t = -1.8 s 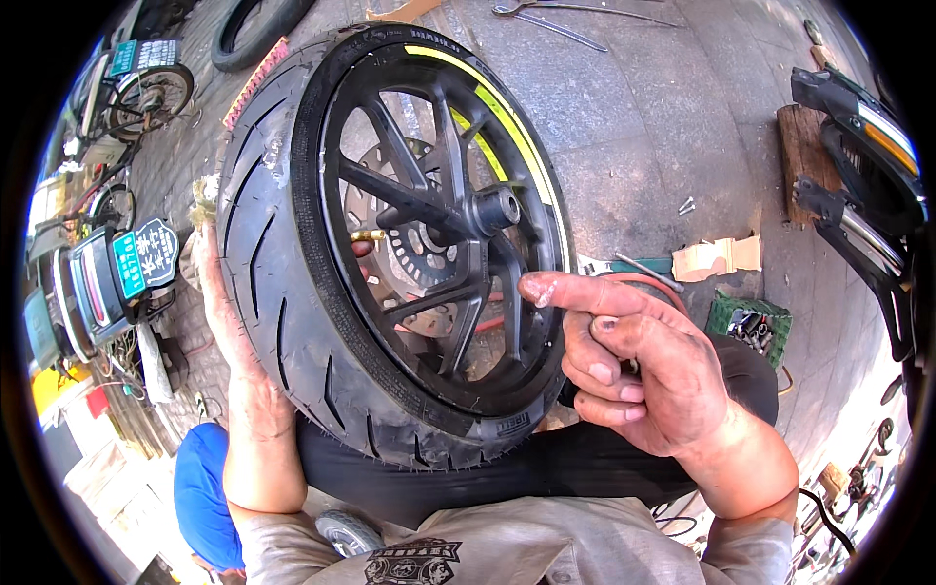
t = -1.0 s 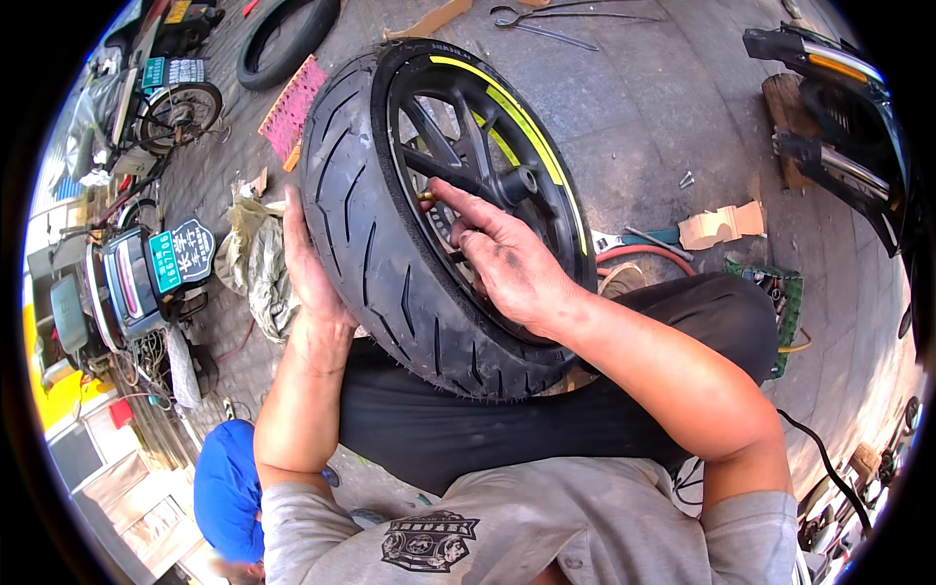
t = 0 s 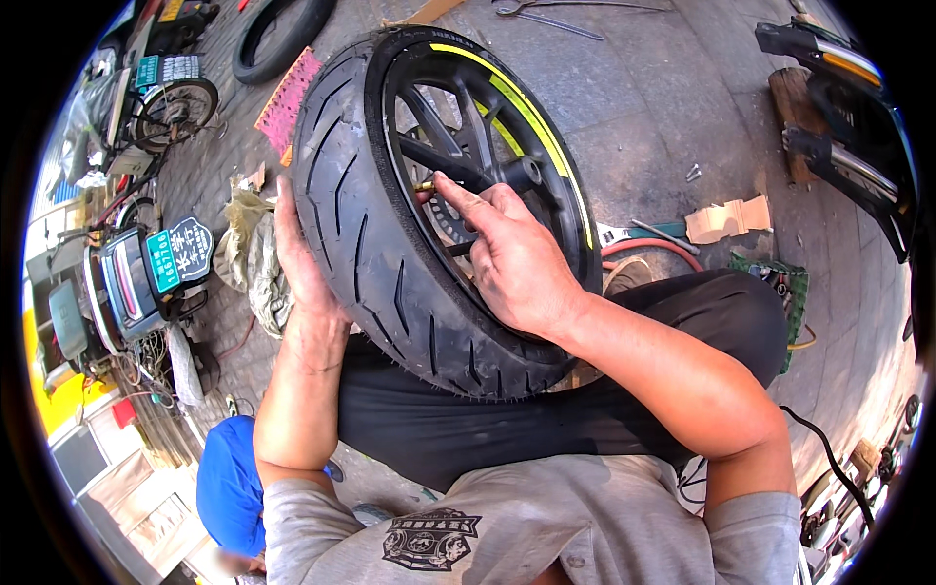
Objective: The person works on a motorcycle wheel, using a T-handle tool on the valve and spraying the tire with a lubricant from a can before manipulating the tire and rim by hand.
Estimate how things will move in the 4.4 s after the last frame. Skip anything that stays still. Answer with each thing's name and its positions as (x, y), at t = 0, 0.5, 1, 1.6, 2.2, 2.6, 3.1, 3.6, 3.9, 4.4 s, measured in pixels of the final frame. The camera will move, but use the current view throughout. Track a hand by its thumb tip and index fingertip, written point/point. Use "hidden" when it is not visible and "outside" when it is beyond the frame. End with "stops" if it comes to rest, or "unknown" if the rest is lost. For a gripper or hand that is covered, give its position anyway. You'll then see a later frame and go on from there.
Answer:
black motorcycle wheel with yellow rim stripes: (443, 211) (442, 213) (443, 214) (473, 206) (523, 279) (499, 221) (507, 279) (579, 254) (575, 200) (599, 164)
small metal valve tool: hidden hidden hidden hidden hidden hidden hidden (421, 77) (233, 297) hidden
left hand: (276, 183)/(374, 153) (277, 181)/(379, 156) (275, 185)/(360, 156) (267, 156)/(309, 142) (481, 55)/(423, 26) (593, 114)/(525, 101) (552, 112)/(488, 93) (401, 88)/(406, 62) (238, 303)/(239, 291) (377, 387)/(375, 382)
right hand: (482, 246)/(445, 178) (488, 246)/(453, 176) (479, 256)/(430, 210) (514, 179)/(516, 169) (399, 3)/outside outside (484, 83)/outside (527, 237)/(575, 81) (572, 146)/(616, 15) (701, 49)/outside

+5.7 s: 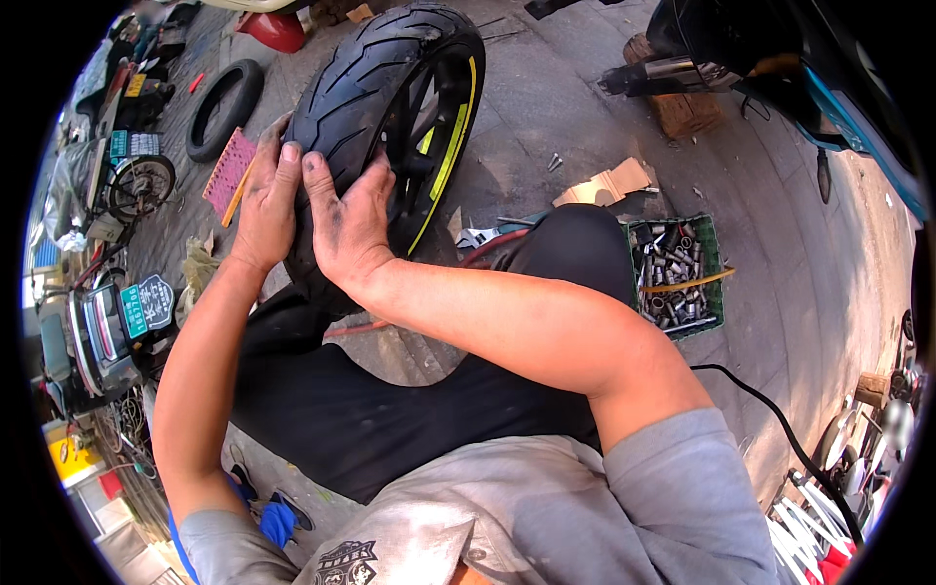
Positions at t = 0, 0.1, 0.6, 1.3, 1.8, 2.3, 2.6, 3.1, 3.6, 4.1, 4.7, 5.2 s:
black motorcycle wheel with yellow rim stripes: (383, 146) (392, 143) (442, 124) (508, 139) (529, 154) (554, 139) (560, 114) (566, 107) (567, 90) (603, 117) (604, 116) (594, 109)
left hand: (283, 148)/(281, 118) (299, 128)/(299, 99) (385, 96)/(362, 47) (444, 221)/(406, 99) (516, 222)/(479, 92) (529, 214)/(538, 102) (540, 132)/(514, 36) (539, 155)/(516, 61) (396, 116)/(385, 91) (286, 222)/(287, 227) (281, 333)/(290, 335) (274, 338)/(283, 336)
right hand: (296, 167)/(369, 143) (308, 158)/(378, 140) (433, 59)/(441, 90) (566, 71)/(509, 70) (622, 79)/(568, 71) (665, 65)/(626, 58) (612, 41)/(579, 43) (649, 34)/(632, 52) (614, 3)/(598, 23) (677, 27)/(644, 23) (686, 38)/(670, 43) (671, 52)/(685, 52)

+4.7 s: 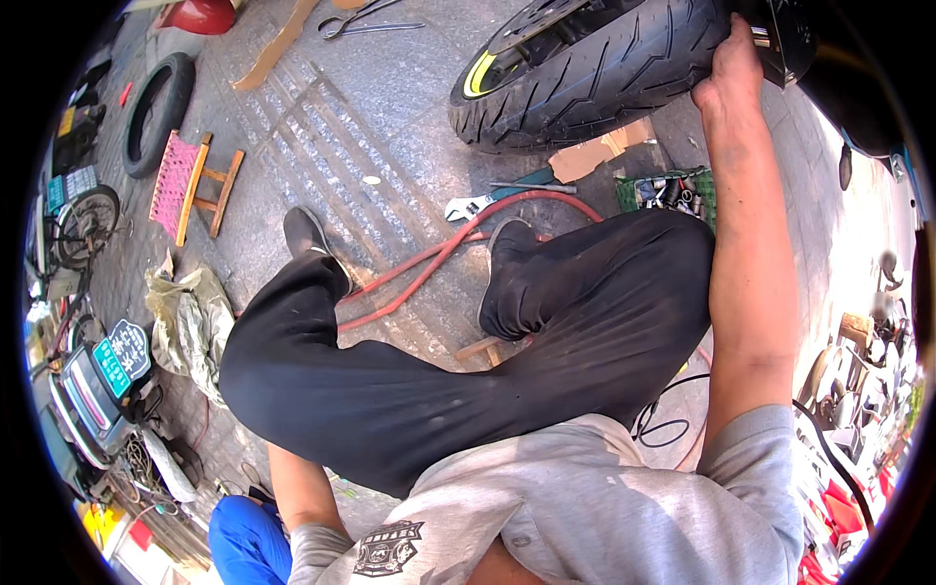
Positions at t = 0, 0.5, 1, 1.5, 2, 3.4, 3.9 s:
left hand: (273, 347)/(281, 345) (268, 356)/(275, 351) (256, 307)/(256, 268) (354, 266)/(350, 249) (360, 291)/(354, 293) outside (322, 14)/(319, 18)
right hand: (732, 11)/(705, 8) (720, 25)/(723, 21) (632, 35)/outside (383, 209)/(381, 165) (381, 279)/(383, 264) (404, 81)/(442, 82) (415, 82)/(456, 79)

